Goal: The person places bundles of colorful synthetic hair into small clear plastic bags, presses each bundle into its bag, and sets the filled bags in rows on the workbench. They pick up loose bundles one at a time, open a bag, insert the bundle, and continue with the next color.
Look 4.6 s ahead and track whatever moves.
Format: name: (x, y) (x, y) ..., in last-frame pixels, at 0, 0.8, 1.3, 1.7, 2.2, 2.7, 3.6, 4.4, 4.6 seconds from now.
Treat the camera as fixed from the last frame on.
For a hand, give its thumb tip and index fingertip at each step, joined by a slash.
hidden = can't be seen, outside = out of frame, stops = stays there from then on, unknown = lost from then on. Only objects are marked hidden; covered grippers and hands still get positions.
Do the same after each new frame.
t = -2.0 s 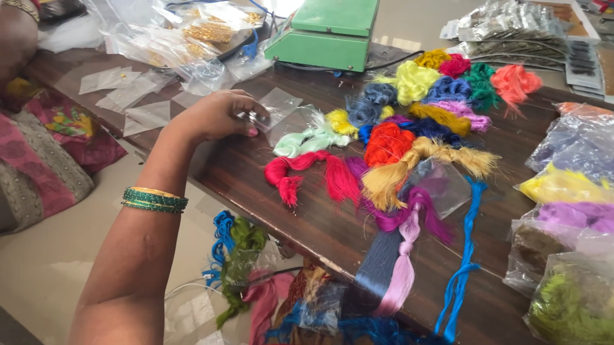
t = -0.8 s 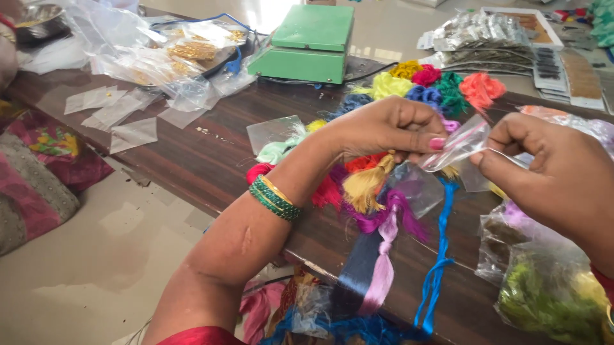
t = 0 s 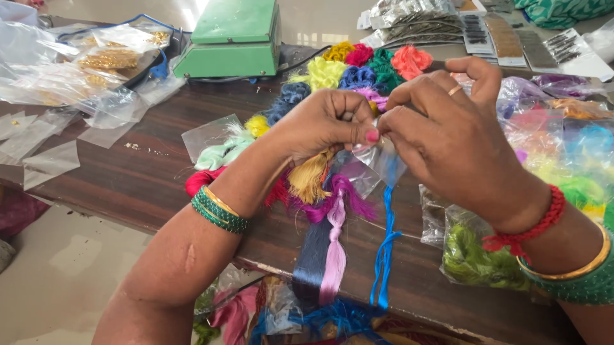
small clear zip bag: (386, 153) (383, 131) (370, 144) (337, 77) (330, 63) (307, 52) (360, 101) (341, 105) (347, 116)
golden blonde hair bundle: (312, 174) (312, 174) (312, 174) (312, 174) (324, 155) (358, 78) (434, 102) (362, 139) (372, 150)
left hand: (374, 136)/(368, 133) (393, 167)/(394, 107) (380, 159)/(399, 122) (350, 94)/(349, 64) (343, 86)/(344, 51) (343, 75)/(341, 33) (380, 125)/(381, 82) (370, 140)/(379, 88) (372, 159)/(389, 78)
right hand: (390, 133)/(384, 126) (406, 186)/(412, 175) (387, 187)/(367, 160) (418, 122)/(398, 112) (354, 137)/(346, 123) (370, 77)/(356, 51) (411, 81)/(413, 59) (382, 140)/(348, 111) (379, 161)/(352, 122)

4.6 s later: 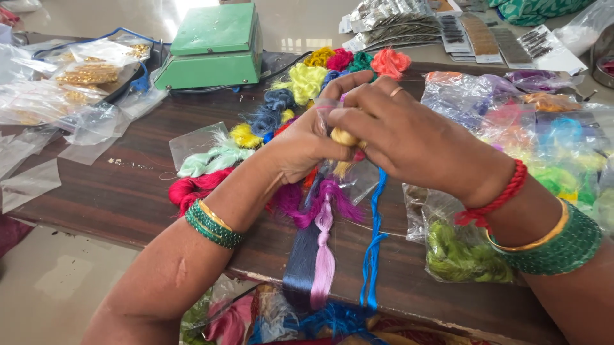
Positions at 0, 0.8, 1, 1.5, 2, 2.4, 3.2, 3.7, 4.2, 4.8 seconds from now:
small clear zip bag: (326, 113) (349, 129) (349, 127) (350, 120) (343, 114) (361, 107) (355, 94) (354, 125) (350, 125) (357, 130)
golden blonde hair bundle: (345, 144) (380, 136) (376, 126) (391, 78) (394, 129) (386, 115) (380, 136) (393, 139) (388, 120) (361, 129)
left hand: (354, 154)/(366, 74) (358, 149)/(372, 74) (378, 151)/(372, 76) (348, 105)/(348, 96) (336, 93)/(334, 97) (353, 107)/(349, 103) (325, 105)/(341, 99) (364, 157)/(349, 108) (365, 146)/(364, 94) (370, 148)/(363, 100)
right hand: (361, 156)/(330, 119) (402, 133)/(350, 109) (390, 126)/(361, 105) (406, 94)/(388, 67) (409, 129)/(370, 111) (405, 117)/(369, 83) (395, 121)/(367, 111) (401, 133)/(373, 127) (407, 130)/(371, 100) (381, 133)/(356, 117)

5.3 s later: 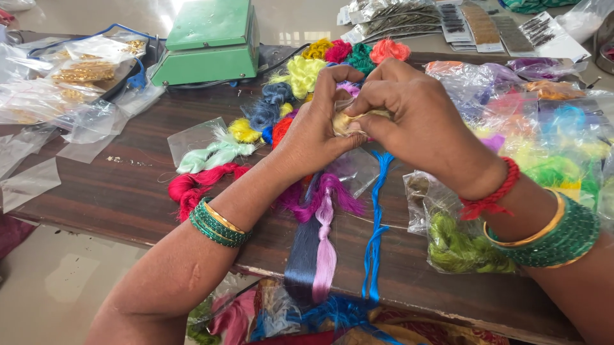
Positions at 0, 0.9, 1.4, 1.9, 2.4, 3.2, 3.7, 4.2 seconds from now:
small clear zip bag: (351, 123) (354, 136) (352, 117) (352, 117) (378, 115) (363, 143) (346, 125) (363, 113)
golden blonde hair bundle: (351, 122) (354, 146) (351, 124) (352, 125) (378, 116) (359, 146) (345, 131) (361, 119)
left hand: (368, 133)/(353, 73) (345, 124)/(340, 42) (360, 122)/(362, 97) (356, 101)/(349, 93) (357, 115)/(348, 95) (361, 127)/(352, 114) (347, 97)/(335, 80) (348, 100)/(354, 85)
right hand: (361, 121)/(355, 110) (368, 122)/(352, 128) (389, 127)/(376, 127) (380, 103)/(379, 92) (395, 88)/(383, 88) (394, 139)/(364, 130) (374, 137)/(369, 126) (376, 104)/(375, 85)

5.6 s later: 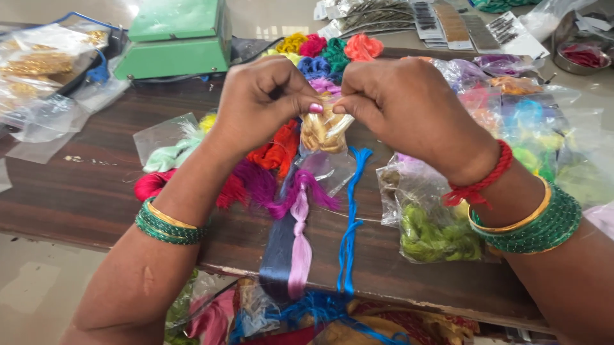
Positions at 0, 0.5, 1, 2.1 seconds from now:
small clear zip bag: (325, 125) (528, 207) outside (386, 62)
golden blonde hair bundle: (324, 128) (527, 211) outside (385, 65)
left hand: (317, 104)/(304, 97) (316, 107)/(316, 64) (316, 107)/(323, 73) (319, 182)/(321, 182)

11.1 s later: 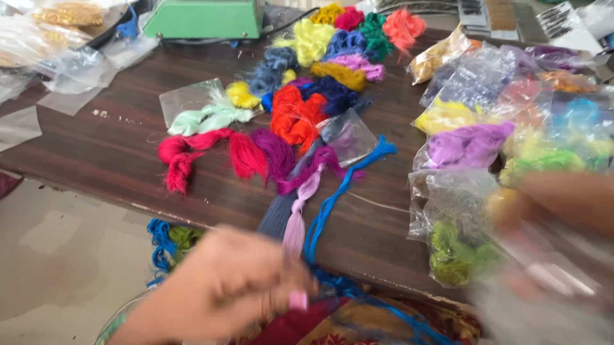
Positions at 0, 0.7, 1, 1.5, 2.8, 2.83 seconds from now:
crinkled clear plastic bag: (542, 287) (313, 187) (307, 187) (336, 122) (320, 137) (320, 136)
left hand: (296, 295)/(293, 288) (310, 138)/(305, 121) (318, 120)/(310, 119) (279, 70)/(309, 94) (318, 184)/(338, 63) (316, 184)/(339, 67)
right hand: (488, 227)/(473, 187) (376, 129)/(360, 117) (338, 169)/(333, 133) (376, 104)/(377, 101) (372, 147)/(316, 139) (374, 149)/(326, 141)

